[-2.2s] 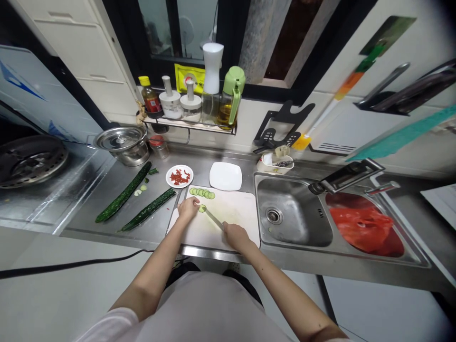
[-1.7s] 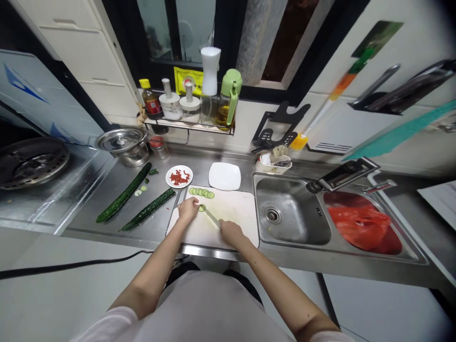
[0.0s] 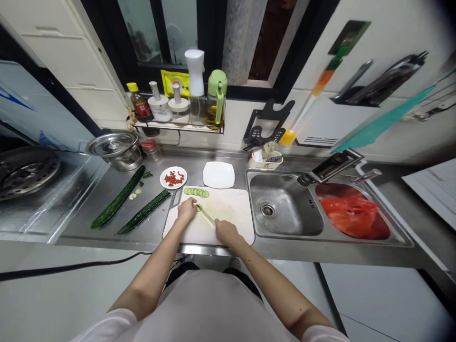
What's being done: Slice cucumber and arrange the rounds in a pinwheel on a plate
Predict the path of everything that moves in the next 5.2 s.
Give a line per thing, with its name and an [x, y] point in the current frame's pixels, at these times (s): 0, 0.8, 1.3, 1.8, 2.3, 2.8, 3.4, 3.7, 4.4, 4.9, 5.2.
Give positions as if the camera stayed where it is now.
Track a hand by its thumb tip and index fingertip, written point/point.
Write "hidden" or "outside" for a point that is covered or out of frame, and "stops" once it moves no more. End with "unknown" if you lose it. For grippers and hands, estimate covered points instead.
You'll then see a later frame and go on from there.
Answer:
kitchen knife: [210, 219] [213, 218] [222, 218] [221, 216] [225, 214] [227, 215] [219, 221] [216, 221] [214, 220] stops
cucumber slice: [199, 208] [200, 207] [200, 208] [189, 200] [188, 201] [186, 201] hidden hidden hidden hidden hidden
cucumber slice: [206, 194] [206, 194] [206, 194] [206, 194] [206, 194] [207, 195] [201, 207] stops
left hand: [193, 206]/[196, 202] [193, 209]/[196, 202] [195, 206]/[197, 200] [183, 199]/[185, 195] [203, 193]/[203, 188] [204, 194]/[206, 194] [196, 203]/[199, 201] [195, 205]/[198, 204] [195, 204]/[199, 204] [196, 204]/[199, 204] [199, 206]/[199, 204]
right hand: [221, 228]/[216, 226] [222, 226]/[221, 227] [230, 227]/[229, 229] [229, 226]/[228, 227] [234, 225]/[232, 226] [236, 226]/[235, 228] [228, 230]/[227, 231] [225, 229]/[224, 229] [225, 229]/[221, 228] stops

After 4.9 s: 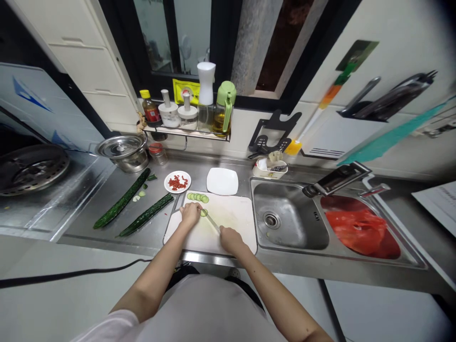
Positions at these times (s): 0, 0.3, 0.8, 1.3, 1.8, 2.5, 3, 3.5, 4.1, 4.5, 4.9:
kitchen knife: [215, 226] [215, 225] [216, 227] [215, 225] [216, 226] [225, 222] [225, 221] [227, 220] [231, 218] stops
cucumber slice: [204, 212] [204, 211] [204, 213] [204, 212] [204, 212] [203, 213] [190, 210] [189, 208] [189, 208] hidden hidden
left hand: [198, 209]/[201, 210] [201, 212]/[201, 210] [198, 211]/[201, 210] [198, 211]/[201, 210] [198, 211]/[201, 209] [200, 212]/[200, 212] [188, 210]/[188, 210] [185, 208]/[185, 207] [186, 207]/[186, 205] [201, 200]/[201, 196] [202, 199]/[203, 198]
right hand: [225, 235]/[221, 233] [224, 235]/[220, 233] [225, 237]/[221, 235] [225, 237]/[221, 235] [225, 237]/[222, 235] [231, 236]/[229, 229] [233, 234]/[231, 230] [233, 232]/[233, 226] [236, 229]/[235, 227] stops

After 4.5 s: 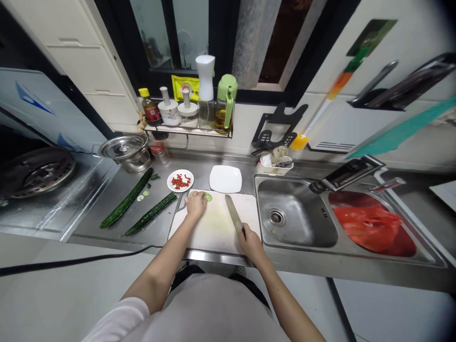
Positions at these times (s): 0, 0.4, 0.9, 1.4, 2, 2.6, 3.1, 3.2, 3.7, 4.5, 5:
kitchen knife: [235, 217] [236, 218] [232, 221] [226, 226] [225, 225] [224, 223] [225, 224] [225, 225] [223, 223] [223, 222] [225, 225]
cucumber slice: [209, 198] [210, 198] [212, 208] stops
left hand: [205, 198]/[205, 195] [205, 198]/[206, 197] [208, 205]/[210, 204] [205, 205]/[209, 206] [205, 205]/[209, 206] [205, 205]/[209, 206] [205, 205]/[209, 205] [205, 205]/[209, 205] [205, 205]/[209, 206] [205, 204]/[209, 206] [208, 207]/[209, 206]
right hand: [241, 229]/[239, 226] [241, 231]/[240, 228] [240, 234]/[237, 231] [236, 239]/[233, 238] [236, 241]/[233, 235] [235, 236]/[231, 230] [237, 239]/[232, 234] [237, 241]/[233, 235] [234, 237]/[230, 232] [234, 237]/[229, 232] [238, 242]/[233, 237]

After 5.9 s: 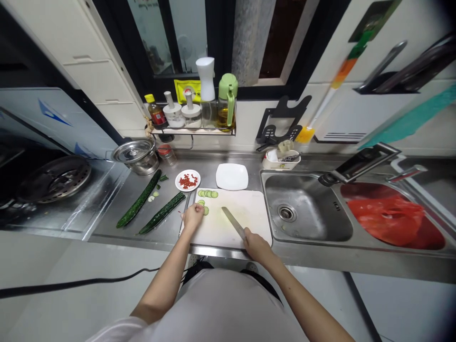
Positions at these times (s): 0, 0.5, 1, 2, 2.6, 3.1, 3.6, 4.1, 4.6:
cucumber slice: [214, 195] [214, 195] [214, 195] [215, 195] [218, 206] stops
left hand: [202, 209]/[203, 210] [196, 207]/[197, 209] [196, 209]/[197, 208] [212, 194]/[215, 192] [215, 205]/[215, 204] stops
right hand: [249, 240]/[245, 236] [248, 238]/[245, 236] [247, 238]/[245, 237] [247, 239]/[245, 237] [249, 241]/[246, 239] [246, 240]/[243, 238] [246, 243]/[241, 236] [246, 240]/[240, 235] [241, 236]/[237, 230]

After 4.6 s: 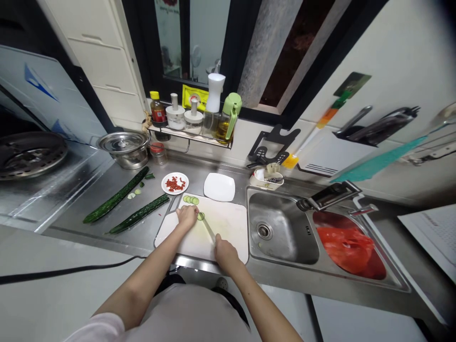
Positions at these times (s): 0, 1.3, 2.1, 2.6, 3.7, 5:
kitchen knife: [212, 234] [212, 235] [221, 231] stops
cucumber slice: [200, 216] [201, 216] [201, 216] [187, 220] [181, 218] hidden
left hand: [195, 212]/[199, 214] [195, 212]/[198, 214] [199, 215]/[199, 214] [184, 218]/[185, 216] [176, 219]/[178, 217] [194, 202]/[195, 200]
right hand: [220, 247]/[216, 241] [222, 252]/[218, 245] [226, 246]/[226, 243] stops

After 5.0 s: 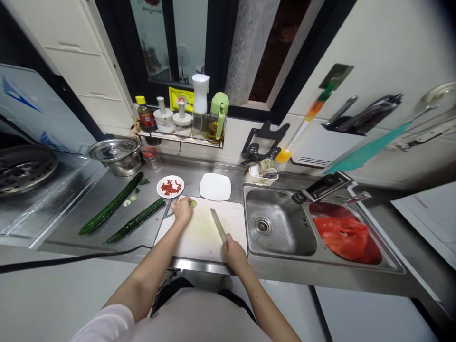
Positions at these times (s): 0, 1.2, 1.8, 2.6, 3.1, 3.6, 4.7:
kitchen knife: [219, 227] [213, 236] stops
cucumber slice: [193, 203] [199, 219] stops
left hand: [190, 204]/[192, 202] [193, 216]/[196, 216] stops
right hand: [227, 244]/[226, 240] [222, 248]/[220, 246] stops

